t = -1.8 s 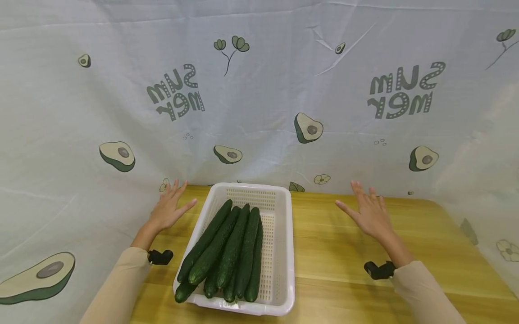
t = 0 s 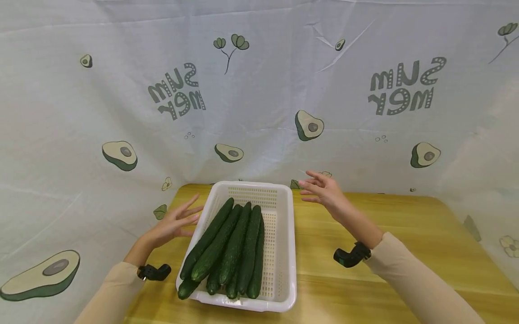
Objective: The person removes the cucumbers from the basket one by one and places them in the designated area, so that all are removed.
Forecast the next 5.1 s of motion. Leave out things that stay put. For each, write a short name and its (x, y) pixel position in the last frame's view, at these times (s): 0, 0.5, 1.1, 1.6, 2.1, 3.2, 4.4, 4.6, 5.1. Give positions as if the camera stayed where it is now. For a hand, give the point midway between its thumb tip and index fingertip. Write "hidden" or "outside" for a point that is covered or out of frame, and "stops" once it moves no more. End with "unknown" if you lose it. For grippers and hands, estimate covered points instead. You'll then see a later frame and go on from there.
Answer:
slender dark green cucumber: (250, 250) (250, 250) (250, 250) (250, 250) (250, 250) (250, 249) (255, 249) (259, 244) (273, 238)
left hand: (205, 206) (208, 213) (212, 219) (211, 220) (211, 220) (211, 220) (210, 223) stops
right hand: (314, 177) (293, 191) (277, 204) (270, 213) (267, 217) (264, 227) (270, 216) (274, 213) (288, 206)

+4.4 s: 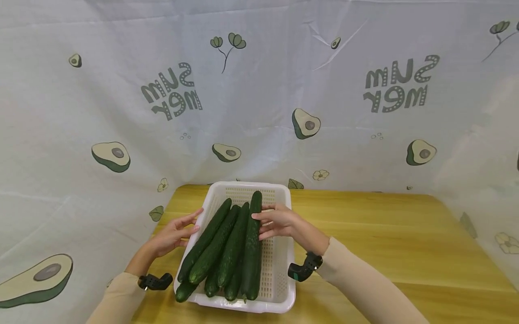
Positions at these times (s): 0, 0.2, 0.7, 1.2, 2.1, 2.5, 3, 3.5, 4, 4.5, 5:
slender dark green cucumber: (252, 245) (257, 240) (270, 234) (289, 227) (306, 229) (307, 234) (306, 239) (305, 242) stops
right hand: (267, 213) (271, 210) (285, 203) (302, 198) (316, 203) (317, 207) (316, 212) (315, 214) (315, 216) stops

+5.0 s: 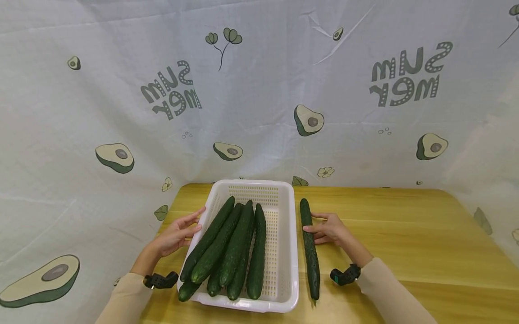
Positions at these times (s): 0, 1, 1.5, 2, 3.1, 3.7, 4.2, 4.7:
right hand: (318, 223) (320, 227) (322, 220) (319, 204) (274, 200) (260, 208) (256, 213) (255, 216)

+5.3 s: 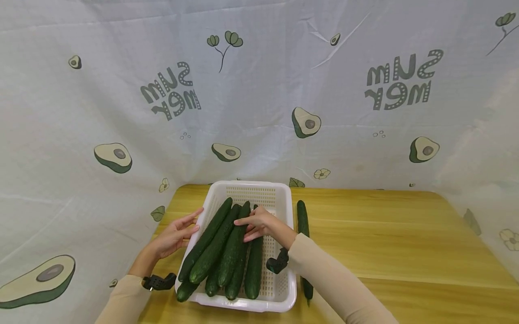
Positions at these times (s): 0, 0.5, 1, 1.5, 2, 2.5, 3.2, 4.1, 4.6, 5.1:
thick dark green cucumber: (235, 244) (236, 244) (237, 244) (237, 241) (244, 238) (249, 235) (259, 232) (283, 225) (296, 225) (308, 228)
right hand: (252, 219) (254, 220) (255, 219) (258, 216) (261, 211) (267, 208) (275, 203) (297, 196) (309, 196) (319, 199)

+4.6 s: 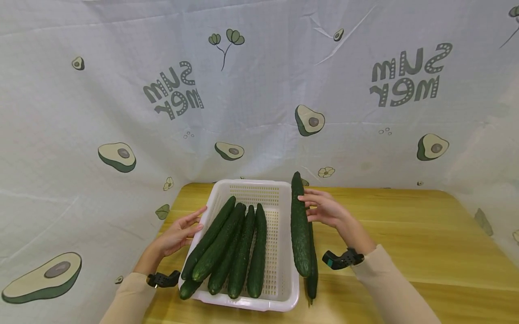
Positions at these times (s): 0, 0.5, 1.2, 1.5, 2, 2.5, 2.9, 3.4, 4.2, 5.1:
thick dark green cucumber: (299, 224) (311, 227) (321, 238) (322, 241) (323, 244) stops
right hand: (313, 195) (323, 198) (333, 209) (333, 212) (335, 217) (334, 218) (334, 220) (333, 223) (334, 226) (331, 205)

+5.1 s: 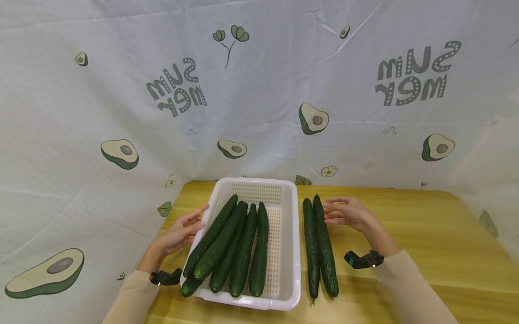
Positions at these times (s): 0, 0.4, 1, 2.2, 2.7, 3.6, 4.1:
right hand: (334, 204) (326, 194) (300, 189) (272, 209) (272, 214) (273, 220) (273, 223)

